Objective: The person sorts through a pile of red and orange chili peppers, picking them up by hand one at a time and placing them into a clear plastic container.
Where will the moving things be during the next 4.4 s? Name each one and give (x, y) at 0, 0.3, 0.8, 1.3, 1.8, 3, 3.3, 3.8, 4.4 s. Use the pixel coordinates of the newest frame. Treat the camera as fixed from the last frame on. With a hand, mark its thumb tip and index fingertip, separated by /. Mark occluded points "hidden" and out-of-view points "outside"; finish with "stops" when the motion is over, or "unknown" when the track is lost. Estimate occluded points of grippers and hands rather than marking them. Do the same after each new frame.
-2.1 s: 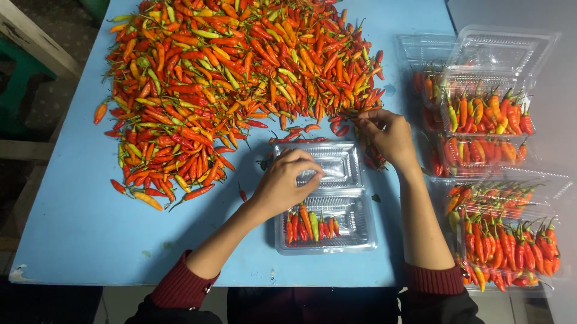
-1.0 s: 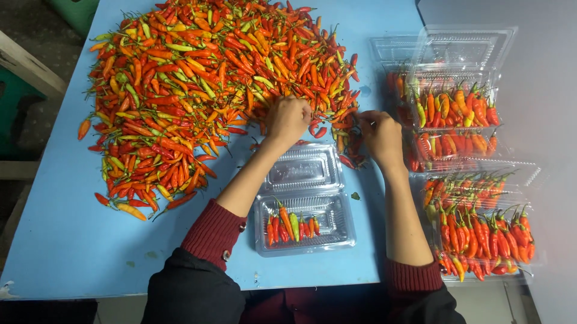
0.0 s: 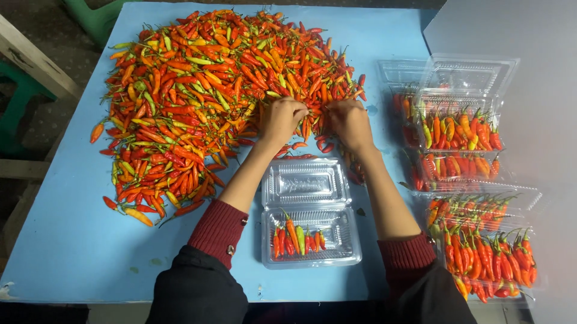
red chili pepper: hidden (300, 146) (314, 234) (313, 238) (309, 237) stops
small red chili pepper: hidden (349, 130) (342, 219) (326, 238) (318, 236) stops
left hand: (307, 113)/(308, 113) (307, 133)/(310, 135) (316, 220)/(321, 217) (312, 222)/(318, 219) (309, 223)/(311, 219) (257, 162)/(260, 156) (238, 152)/(241, 138) (241, 153)/(242, 146) (250, 147)/(247, 145)
right hand: (330, 114)/(329, 106) (336, 133)/(336, 128) (336, 210)/(324, 202) (328, 222)/(322, 225) (322, 220)/(318, 218) (310, 180)/(303, 177) (276, 144)/(276, 144) (273, 133)/(272, 131) (283, 144)/(288, 133)

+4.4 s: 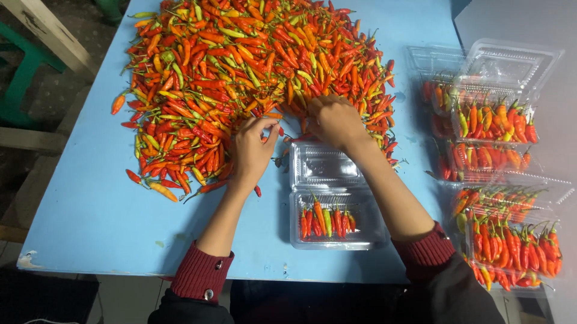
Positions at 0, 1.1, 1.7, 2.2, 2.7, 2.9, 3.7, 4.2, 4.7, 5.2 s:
plump red chili pepper: (279, 131) (350, 217) (351, 220) stops
small yellow chili pepper: hidden (355, 213) (361, 218) (358, 224) stops
left hand: (279, 127)/(275, 125) (347, 210)/(351, 206) (354, 214)/(357, 211) (352, 214)/(352, 212) (352, 211)/(358, 205) (352, 211)/(355, 211) (329, 173)/(333, 171) (280, 136)/(284, 131) (278, 127)/(288, 117) (301, 129)/(299, 124)
right hand: (309, 126)/(315, 115) (365, 206)/(361, 201) (366, 207)/(362, 204) (356, 212)/(356, 209) (355, 210)/(357, 206) (355, 213)/(358, 207) (357, 192)/(359, 190) (337, 146)/(333, 139) (317, 119)/(314, 119) (347, 148)/(340, 143)

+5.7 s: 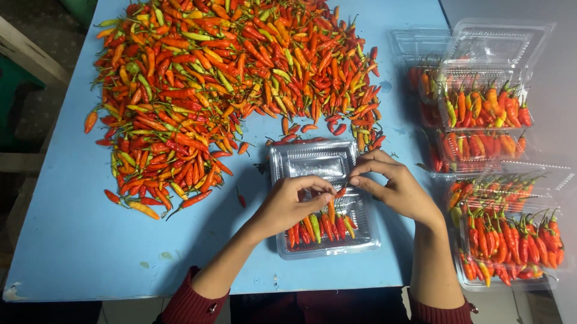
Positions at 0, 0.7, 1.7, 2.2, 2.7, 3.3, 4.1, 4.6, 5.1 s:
orange chili pepper: (341, 193) (360, 223) stops
slim orange chili pepper: (331, 212) (348, 223) hidden hidden hidden hidden hidden hidden hidden
small orange chili pepper: hidden hidden hidden hidden hidden hidden (330, 130) (345, 160) (351, 186)
pale yellow-green chili pepper: hidden hidden hidden hidden hidden hidden hidden (285, 82) (311, 164)
left hand: (330, 197)/(336, 192) (347, 213)/(351, 209) (351, 211)/(356, 211) (346, 215)/(357, 216) (312, 175)/(327, 171) (257, 141)/(262, 132) (288, 97)/(274, 93) (284, 109)/(279, 90) (314, 153)/(310, 148)
right hand: (354, 181)/(350, 177) (357, 206)/(358, 204) (354, 200)/(352, 192) (352, 197)/(349, 189) (355, 175)/(352, 171) (302, 106)/(298, 104) (331, 120)/(333, 116) (350, 147)/(353, 142) (352, 177)/(347, 169)

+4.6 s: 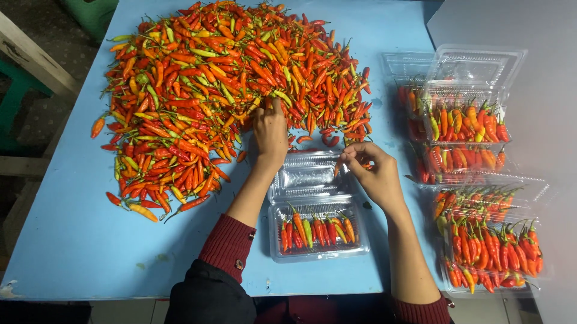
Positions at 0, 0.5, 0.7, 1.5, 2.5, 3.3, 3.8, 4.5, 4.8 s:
small orange chili pepper: (337, 168) (343, 191) (345, 206) (349, 223) (346, 228) stops
pale yellow-green chili pepper: (283, 97) (307, 170) (325, 205) (344, 221) (339, 225) stops
light orange chili pepper: hidden hidden hidden hidden hidden hidden (273, 142) (315, 216) (312, 231)
dark red chili pepper: hidden hidden hidden hidden hidden hidden hidden (321, 204) (321, 228)
left hand: (282, 122)/(277, 104) (308, 161)/(305, 157) (325, 201)/(326, 191) (339, 214)/(342, 209) (331, 205)/(336, 199) (273, 148)/(273, 142) (273, 142)/(273, 139) (314, 210)/(317, 206) (312, 222)/(313, 221)
right hand: (342, 157)/(344, 152) (343, 184)/(338, 176) (343, 201)/(340, 195) (345, 214)/(347, 211) (344, 197)/(346, 194) (301, 126)/(310, 127) (300, 127)/(309, 126) (323, 208)/(325, 197) (326, 230)/(325, 223)

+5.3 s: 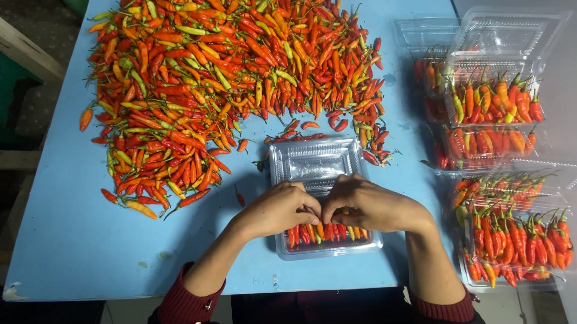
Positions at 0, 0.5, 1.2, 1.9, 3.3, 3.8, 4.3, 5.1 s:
red-orange chili pepper: hidden hidden hidden hidden (312, 206) (303, 232) (307, 223) (307, 223)
curved red-orange chili pepper: hidden hidden hidden hidden (295, 227) (295, 235) (300, 243) (295, 237)
left hand: (320, 222)/(322, 221) (322, 222)/(320, 217) (322, 222)/(320, 221) (296, 140)/(295, 131) (302, 216)/(306, 212) (289, 219)/(291, 219) (301, 230)/(302, 226) (295, 227)/(298, 224)
right hand: (329, 225)/(323, 225) (331, 218)/(327, 207) (329, 218)/(323, 203) (335, 119)/(332, 114) (320, 203)/(309, 198) (306, 227)/(302, 225) (305, 212)/(305, 212) (321, 215)/(313, 212)

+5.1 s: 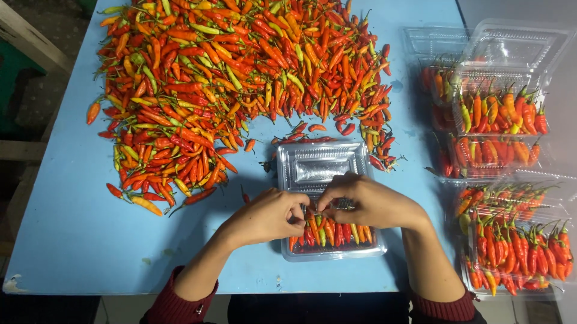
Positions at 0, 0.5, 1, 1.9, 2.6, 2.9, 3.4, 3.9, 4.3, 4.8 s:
red-orange chili pepper: (313, 225) (310, 238) (308, 238) (309, 242) (309, 242) (309, 242) hidden hidden hidden hidden
bright red chili pepper: hidden hidden hidden hidden hidden (289, 135) (310, 246) (310, 234) stops
left hand: (301, 229)/(305, 226) (294, 217)/(293, 220) (298, 222)/(299, 222) (308, 202)/(305, 198) (282, 121)/(280, 123) (284, 133)/(287, 129) (313, 229)/(317, 227) (304, 213)/(308, 212) (308, 221)/(313, 218) (311, 220)/(315, 218)
right hand: (328, 218)/(320, 215) (309, 229)/(298, 229) (311, 224)/(305, 229) (339, 147)/(333, 143) (306, 103)/(314, 95) (322, 124)/(323, 111) (327, 226)/(326, 216) (319, 230)/(322, 222) (316, 235)/(320, 227) (315, 232)/(318, 223)

